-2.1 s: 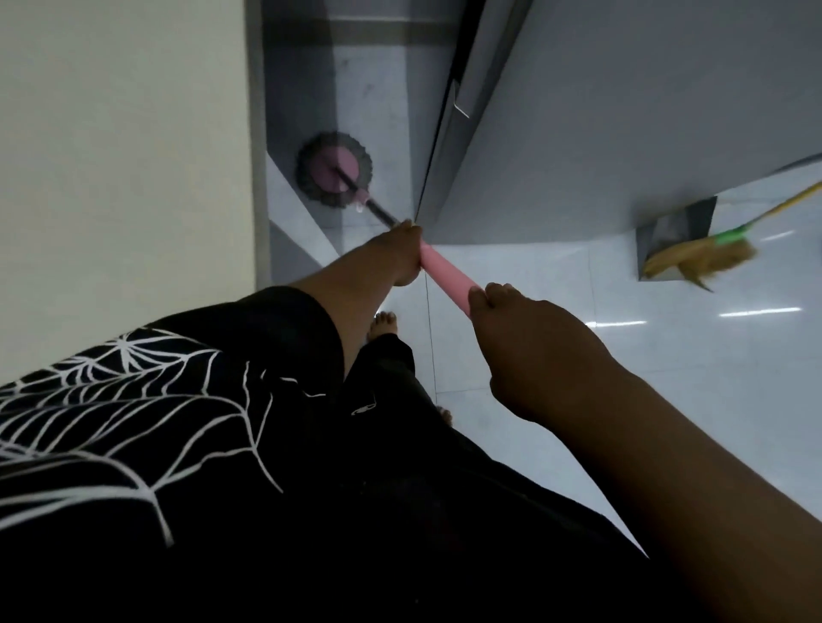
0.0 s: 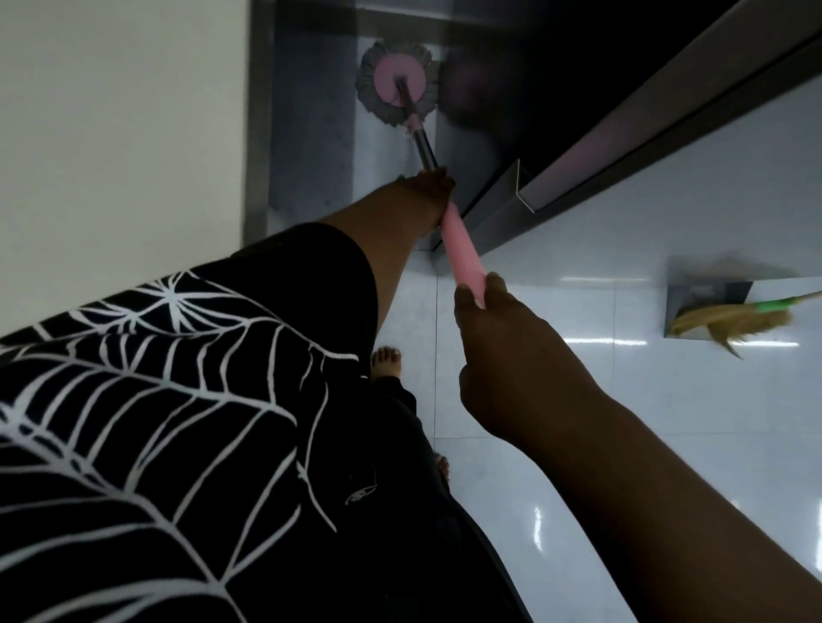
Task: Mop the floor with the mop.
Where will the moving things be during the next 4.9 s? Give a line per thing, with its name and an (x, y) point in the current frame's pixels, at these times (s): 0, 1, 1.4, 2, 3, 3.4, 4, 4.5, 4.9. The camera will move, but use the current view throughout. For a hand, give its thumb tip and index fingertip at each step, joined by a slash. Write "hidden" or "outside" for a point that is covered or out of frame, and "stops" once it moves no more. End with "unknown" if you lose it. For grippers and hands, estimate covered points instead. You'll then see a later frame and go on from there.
pink spin mop with grey round head: (426, 153) (467, 494) (468, 479) (430, 269) (423, 234) (438, 392) (460, 490) (426, 350) (368, 205)
left hand: (440, 217)/(453, 184) (473, 479)/(475, 444) (475, 470)/(477, 434) (441, 316)/(449, 281) (428, 278)/(435, 240) (442, 407)/(451, 358) (486, 498)/(485, 435) (461, 398)/(459, 341) (409, 259)/(406, 205)
right hand: (461, 357)/(459, 280) outside outside (527, 521)/(515, 427) (509, 444)/(500, 365) outside/(545, 590) outside (573, 621)/(537, 522) (504, 372)/(483, 318)

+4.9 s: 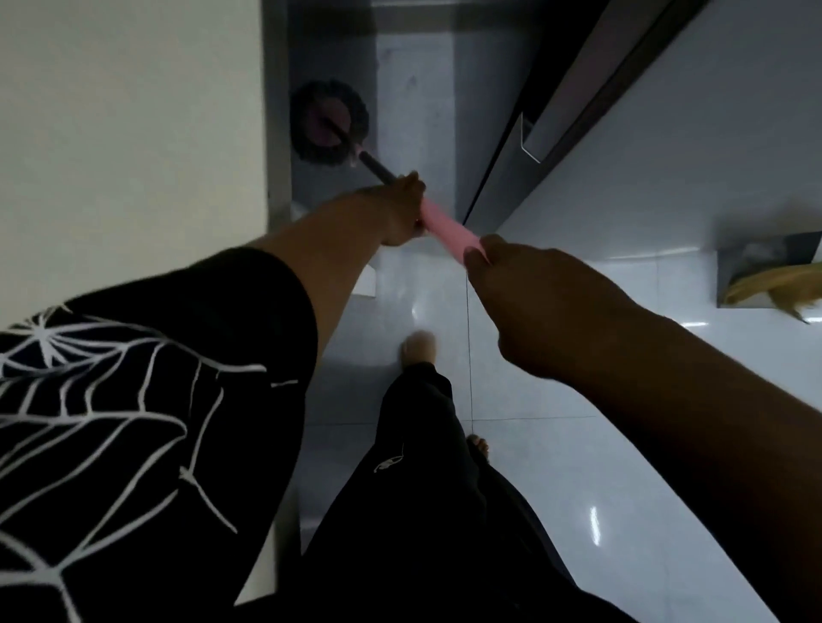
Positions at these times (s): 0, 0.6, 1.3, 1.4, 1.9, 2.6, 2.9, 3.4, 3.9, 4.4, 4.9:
pink spin mop with grey round head: (378, 170) (371, 182) (466, 390) (476, 413) (530, 435) (494, 259) (461, 144) (421, 62) (469, 195) (578, 436) (582, 539)
left hand: (424, 225)/(418, 176) (406, 235)/(399, 197) (512, 428)/(498, 369) (526, 448)/(511, 387) (578, 476)/(566, 414) (535, 311)/(529, 277) (503, 220)/(502, 181) (455, 145)/(456, 106) (485, 260)/(486, 215) (587, 445)/(572, 388) (604, 534)/(584, 477)
right hand: (507, 305)/(486, 258) (476, 317)/(460, 272) outside/(608, 562) outside/(627, 601) outside (620, 481)/(601, 405) (558, 301)/(544, 261) (466, 190)/(460, 172) (548, 375)/(534, 324) outside outside

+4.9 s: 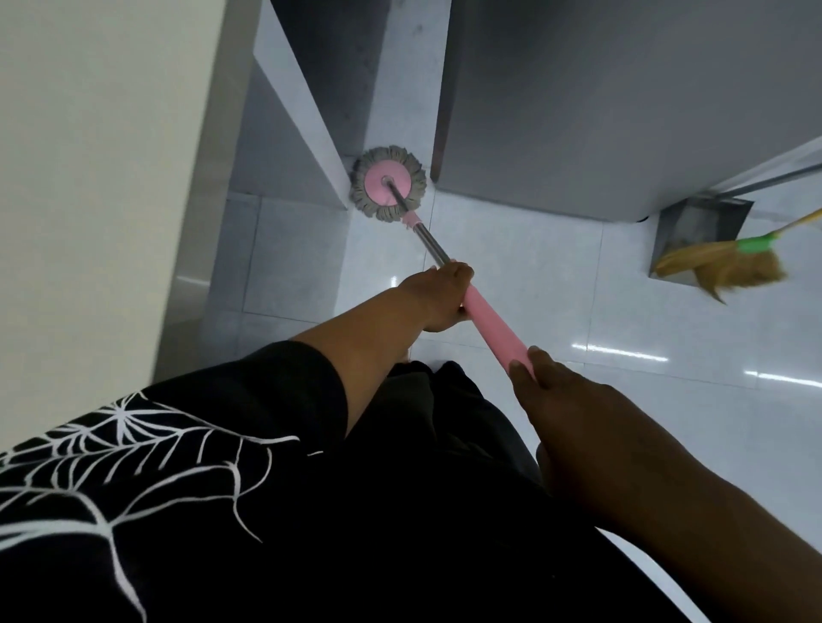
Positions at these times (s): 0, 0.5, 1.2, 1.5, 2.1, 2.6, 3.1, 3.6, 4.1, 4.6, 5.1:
pink spin mop with grey round head: (433, 247) (407, 227) (518, 344) (579, 385) (572, 351) (582, 370) (614, 411) (606, 374) (645, 428) (646, 394) (658, 391)
left hand: (469, 310)/(465, 272) (447, 289)/(446, 248) (543, 389)/(536, 343) (596, 427)/(589, 379) (570, 404)/(574, 358) (579, 418)/(584, 370) (612, 459)/(613, 413) (590, 418)/(600, 371) (634, 475)/(636, 427) (626, 437)/(635, 392) (627, 436)/(639, 391)
right hand: (529, 416)/(498, 346) (483, 389)/(466, 322) (657, 561)/(613, 491) outside/(687, 556) (642, 577)/(624, 505) (668, 606)/(645, 536) outside/(689, 606) (657, 585)/(651, 533) outside (717, 622)/(698, 559) (726, 621)/(706, 560)

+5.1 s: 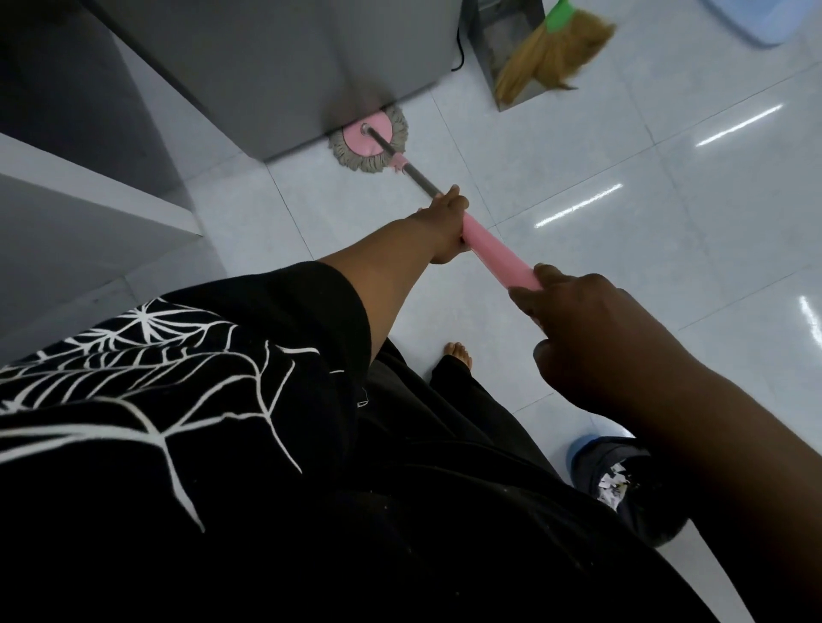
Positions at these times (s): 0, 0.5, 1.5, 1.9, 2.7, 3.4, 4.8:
pink spin mop with grey round head: (423, 181) (466, 189) (532, 186) (539, 170) (409, 243) (175, 344) (50, 317)
left hand: (467, 246)/(460, 201) (514, 250)/(503, 208) (568, 245)/(556, 216) (564, 230)/(552, 193) (477, 270)/(461, 253) (279, 326)/(259, 312) (161, 304)/(137, 297)
right hand: (539, 330)/(509, 292) (618, 342)/(574, 299) (692, 389)/(677, 289) (701, 312)/(681, 250) (631, 358)/(558, 287) (346, 367)/(273, 345) (166, 283)/(130, 280)

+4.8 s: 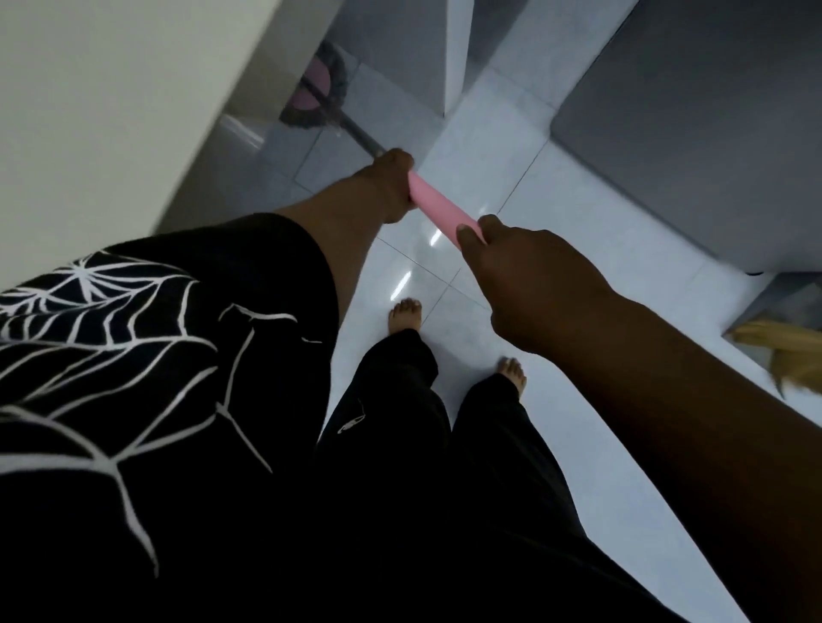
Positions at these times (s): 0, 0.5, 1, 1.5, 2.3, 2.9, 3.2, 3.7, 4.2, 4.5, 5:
pink spin mop with grey round head: (363, 139) (488, 290) (502, 313) (402, 210) (310, 132) (421, 297) (471, 352) (454, 310) (322, 177) (288, 152) (321, 212)
left hand: (413, 203)/(403, 169) (536, 327)/(523, 287) (561, 348)/(541, 305) (464, 267)/(451, 220) (367, 191)/(356, 146) (483, 333)/(466, 286) (532, 371)/(511, 332) (521, 338)/(500, 298) (393, 230)/(379, 194) (350, 201)/(334, 167) (389, 252)/(373, 218)
right hand: (496, 282)/(472, 232) (710, 487)/(656, 412) (778, 535)/(697, 445) (577, 375)/(533, 301) (429, 259)/(408, 207) (618, 490)/(566, 415) (724, 578)/(653, 483) (715, 507)/(633, 420) (489, 285)/(445, 233) (421, 244)/(394, 204) (479, 335)/(443, 283)

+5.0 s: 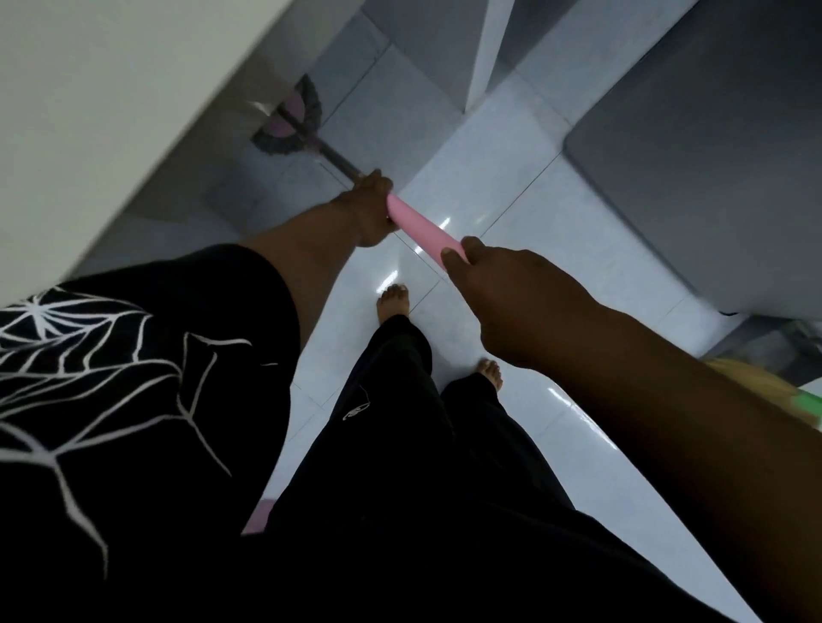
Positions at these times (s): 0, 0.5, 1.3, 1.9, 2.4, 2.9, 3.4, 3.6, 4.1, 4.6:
pink spin mop with grey round head: (342, 164) (447, 310) (380, 245) (268, 149) (312, 215) (419, 347) (388, 326) (337, 290) (235, 198) (234, 214)
left hand: (398, 222)/(387, 187) (511, 347)/(491, 304) (450, 293)/(436, 253) (318, 202)/(308, 159) (383, 265)/(371, 228) (495, 369)/(471, 337) (467, 345)/(447, 312) (420, 318)/(406, 288) (306, 241)/(295, 203) (308, 258)/(295, 224)
right hand: (480, 303)/(454, 250) (681, 518)/(612, 432) (585, 420)/(523, 341) (379, 259)/(357, 217) (475, 354)/(438, 299) (685, 549)/(595, 470) (629, 500)/(551, 429) (544, 443)/(480, 378) (361, 300)/(336, 262) (367, 323)/(342, 286)

